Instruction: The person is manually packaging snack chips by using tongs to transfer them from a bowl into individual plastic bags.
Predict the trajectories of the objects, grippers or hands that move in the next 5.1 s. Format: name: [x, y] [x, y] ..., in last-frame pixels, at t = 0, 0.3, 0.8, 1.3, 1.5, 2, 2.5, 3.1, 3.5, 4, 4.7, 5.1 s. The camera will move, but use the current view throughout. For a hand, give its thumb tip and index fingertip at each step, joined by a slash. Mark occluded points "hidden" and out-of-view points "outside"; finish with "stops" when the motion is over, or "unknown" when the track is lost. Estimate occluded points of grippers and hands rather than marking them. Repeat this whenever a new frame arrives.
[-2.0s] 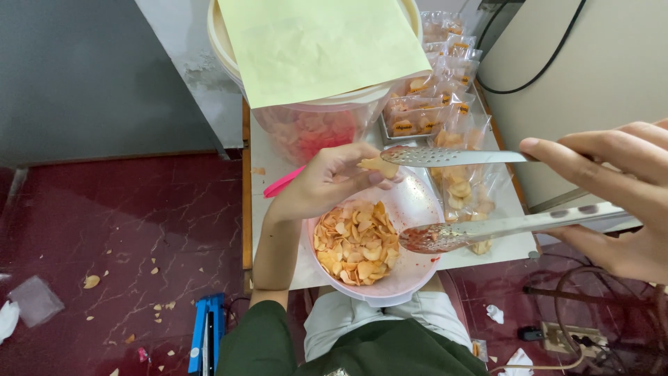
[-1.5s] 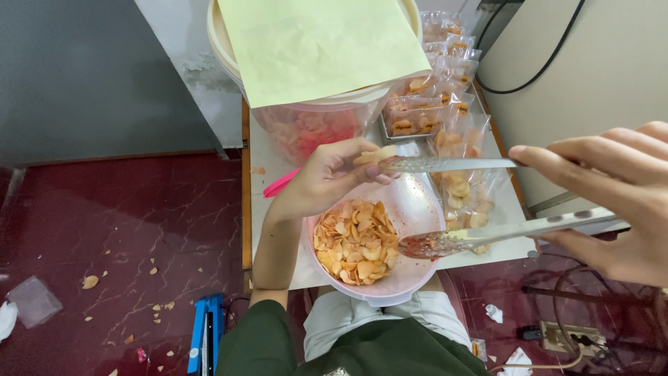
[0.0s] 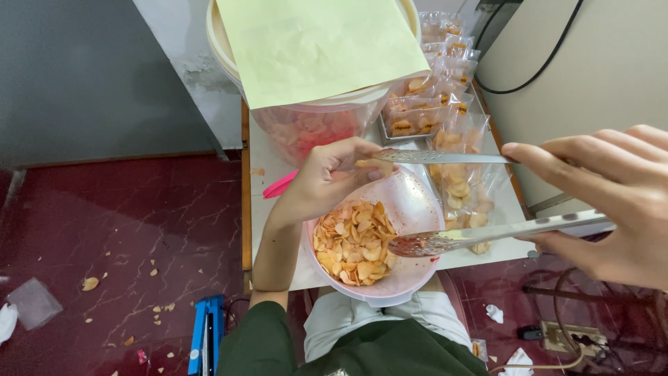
metal tongs: [517, 194] [516, 188] [517, 193] [523, 173] [517, 134] [439, 142] [444, 131] [422, 130] [426, 113] [411, 148] [525, 162] [523, 169]
clear plastic bag with a single chip: [372, 166] [371, 164] [367, 157] [350, 139] [354, 146] [330, 142] [330, 136] [323, 139] [330, 129] [362, 170] [361, 156] [362, 162]
left hand: [380, 174]/[389, 156] [380, 172]/[390, 158] [378, 168]/[387, 154] [369, 153]/[352, 144] [373, 164]/[371, 152] [369, 171]/[376, 168] [372, 163]/[379, 160] [372, 150]/[373, 156] [385, 173]/[385, 150] [385, 193]/[392, 176] [365, 157]/[382, 139] [363, 158]/[383, 138]
right hand: [519, 237]/[510, 149] [519, 229]/[515, 143] [520, 236]/[513, 148] [536, 224]/[537, 124] [540, 208]/[527, 137] [484, 163]/[408, 156] [478, 135]/[403, 139] [457, 160]/[398, 142] [462, 135]/[404, 122] [458, 184]/[445, 201] [516, 206]/[511, 118] [511, 209]/[522, 124]

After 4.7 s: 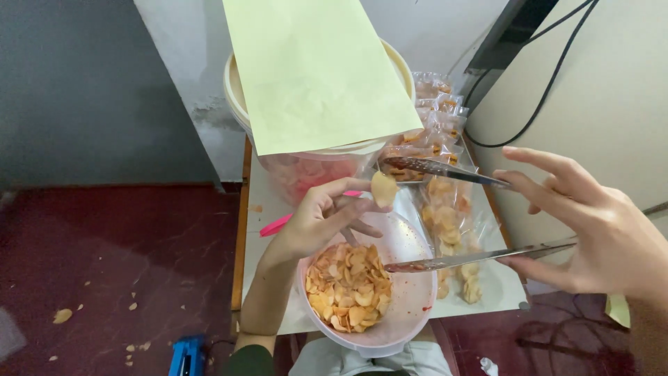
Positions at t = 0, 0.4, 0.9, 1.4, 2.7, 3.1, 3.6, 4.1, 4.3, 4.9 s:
metal tongs: [511, 219] [509, 225] [502, 235] [493, 236] [502, 228] [500, 225] [507, 225] [517, 254] [487, 265] [429, 261]
clear plastic bag with a single chip: [360, 204] [361, 209] [361, 215] [361, 215] [362, 217] [360, 220] [360, 218] [346, 212] [341, 209] [340, 200]
left hand: [364, 206]/[380, 188] [363, 207]/[382, 187] [366, 207]/[382, 193] [365, 203]/[377, 182] [360, 199]/[380, 189] [362, 200]/[380, 190] [361, 203]/[381, 190] [344, 190]/[356, 185] [317, 183]/[331, 185] [353, 202]/[339, 177]
right hand: [505, 260]/[497, 179] [500, 262]/[508, 186] [496, 273]/[496, 198] [485, 270]/[494, 199] [504, 267]/[486, 187] [502, 266]/[481, 181] [516, 262]/[489, 176] [531, 292]/[522, 212] [486, 300]/[481, 232] [423, 249]/[432, 266]

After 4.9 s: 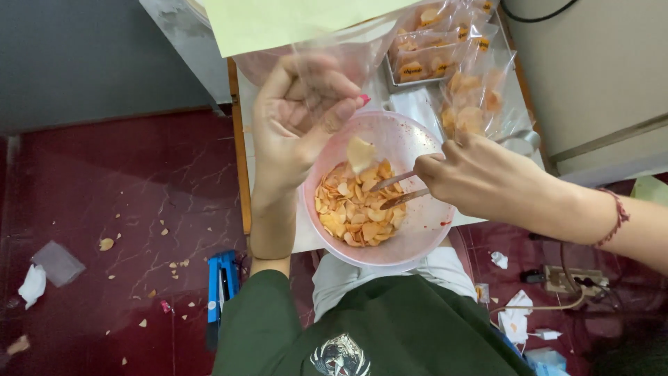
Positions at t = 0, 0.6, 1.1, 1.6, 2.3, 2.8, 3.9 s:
metal tongs: [454, 170] [448, 168] [482, 170] [520, 178] [502, 175] [500, 173] [427, 164]
clear plastic bag with a single chip: [339, 104] [323, 93] [341, 80] [341, 64] [320, 54] [318, 54] [321, 76]
left hand: [357, 106]/[335, 69] [317, 81]/[328, 60] [360, 104]/[329, 46] [357, 102]/[342, 26] [375, 125]/[299, 8] [372, 121]/[294, 6] [373, 121]/[302, 28]
right hand: [447, 157]/[456, 176] [439, 165]/[448, 191] [484, 177]/[471, 165] [512, 194]/[502, 169] [501, 188]/[498, 165] [495, 187]/[498, 159] [428, 168]/[431, 176]

